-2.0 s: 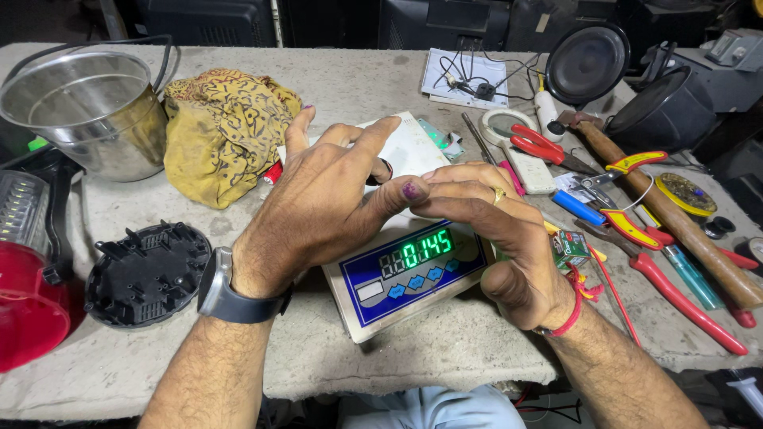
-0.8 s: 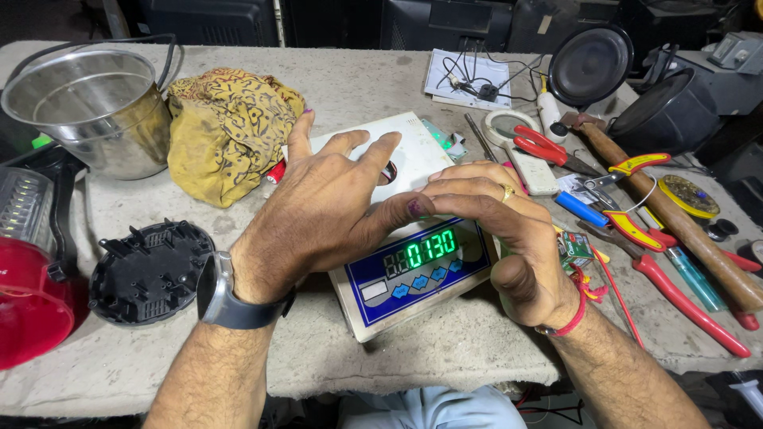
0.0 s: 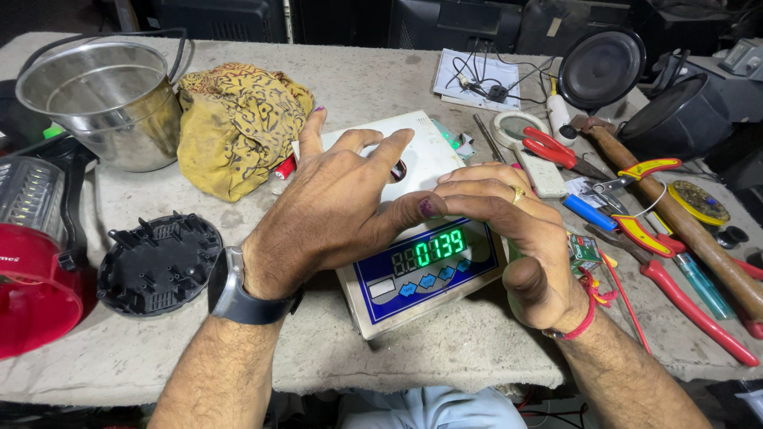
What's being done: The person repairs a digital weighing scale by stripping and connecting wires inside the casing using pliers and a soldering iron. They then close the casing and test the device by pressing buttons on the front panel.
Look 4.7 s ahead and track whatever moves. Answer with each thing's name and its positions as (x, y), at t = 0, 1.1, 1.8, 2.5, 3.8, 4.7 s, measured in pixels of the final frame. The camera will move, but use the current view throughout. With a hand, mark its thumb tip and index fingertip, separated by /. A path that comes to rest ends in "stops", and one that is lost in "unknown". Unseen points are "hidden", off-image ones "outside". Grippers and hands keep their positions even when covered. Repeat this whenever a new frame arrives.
left hand: (436, 208)/(406, 134) (449, 209)/(400, 139) (450, 213)/(402, 141) (438, 200)/(400, 137) (455, 192)/(409, 162) (453, 213)/(407, 160)
right hand: (527, 272)/(443, 208) (545, 269)/(451, 202) (542, 268)/(448, 201) (560, 262)/(459, 194) (542, 194)/(469, 169) (540, 185)/(467, 170)

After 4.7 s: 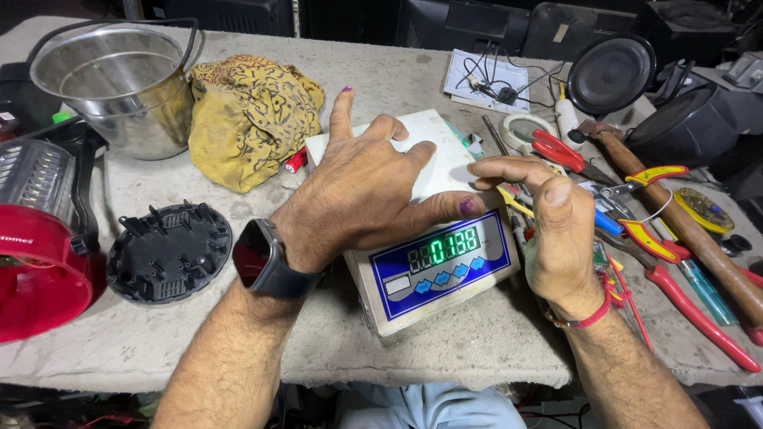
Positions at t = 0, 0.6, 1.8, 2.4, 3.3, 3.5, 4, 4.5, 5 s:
white weighing scale casing with blue display panel: (412, 219) (412, 219) (411, 208) (430, 171) stops
left hand: (471, 212)/(421, 158) (462, 189)/(422, 133) (351, 189)/(322, 111) (364, 257)/(392, 116) (359, 236)/(385, 122) stops
right hand: (564, 186)/(483, 170) (572, 190)/(484, 171) (477, 298)/(516, 194) (492, 219)/(533, 139) (443, 265)/(466, 207) (445, 270)/(461, 211) (445, 270)/(464, 206) (449, 266)/(468, 199) (452, 266)/(469, 198)

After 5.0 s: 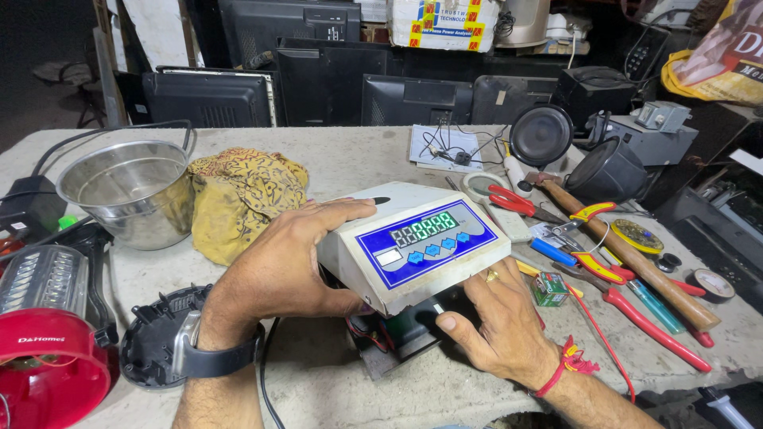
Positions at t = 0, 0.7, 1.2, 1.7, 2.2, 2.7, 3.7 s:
white weighing scale casing with blue display panel: (410, 241) (409, 241) (411, 234) (404, 217) (404, 200) (415, 196) (413, 206)
left hand: (359, 305)/(370, 208) (359, 306)/(370, 209) (361, 289)/(366, 200) (358, 271)/(352, 192) (364, 248)/(343, 179) (367, 252)/(355, 177) (367, 262)/(350, 186)
right hand: (439, 320)/(444, 259) (439, 321)/(445, 258) (451, 323)/(454, 276) (480, 294)/(476, 254) (461, 240)/(450, 233) (438, 236)/(427, 230) (447, 244)/(447, 234)

